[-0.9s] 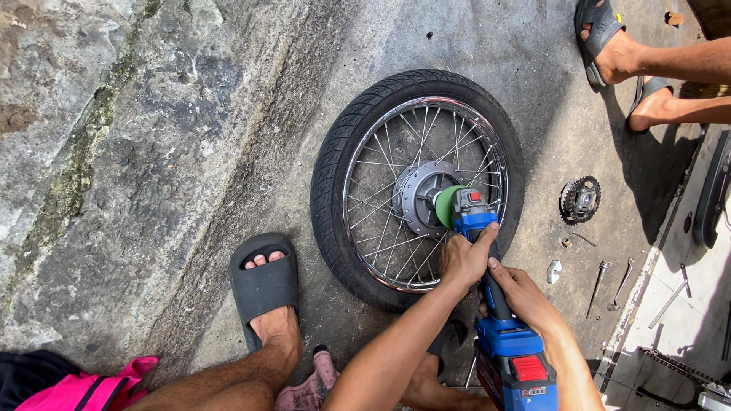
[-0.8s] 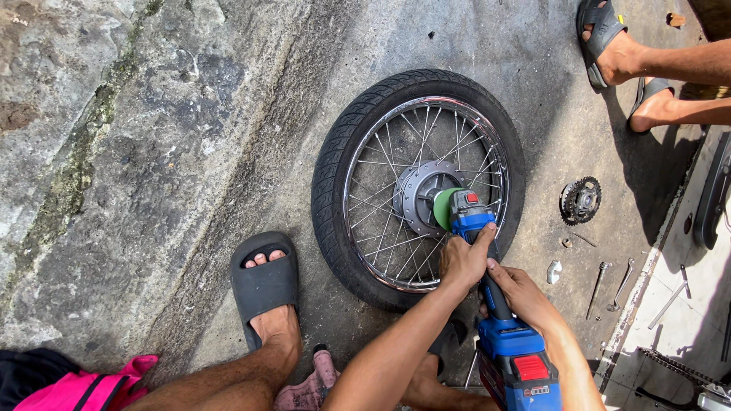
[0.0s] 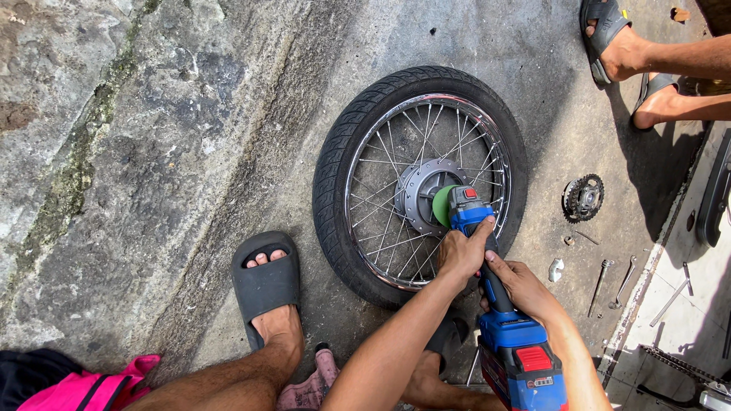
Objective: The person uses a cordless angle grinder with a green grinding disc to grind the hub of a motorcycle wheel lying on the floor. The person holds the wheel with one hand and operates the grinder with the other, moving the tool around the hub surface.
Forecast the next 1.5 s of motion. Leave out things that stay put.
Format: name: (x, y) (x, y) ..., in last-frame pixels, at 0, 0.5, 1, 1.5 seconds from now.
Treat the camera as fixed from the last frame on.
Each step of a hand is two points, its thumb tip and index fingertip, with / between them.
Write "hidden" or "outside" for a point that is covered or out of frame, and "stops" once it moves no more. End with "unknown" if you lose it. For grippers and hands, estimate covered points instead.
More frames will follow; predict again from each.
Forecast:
left hand: (482, 218)/(469, 246) (479, 218)/(464, 246) (485, 217)/(470, 240) (516, 255)/(508, 254)
right hand: (479, 256)/(479, 288) (475, 259)/(477, 294) (474, 257)/(477, 292) (485, 295)/(494, 286)

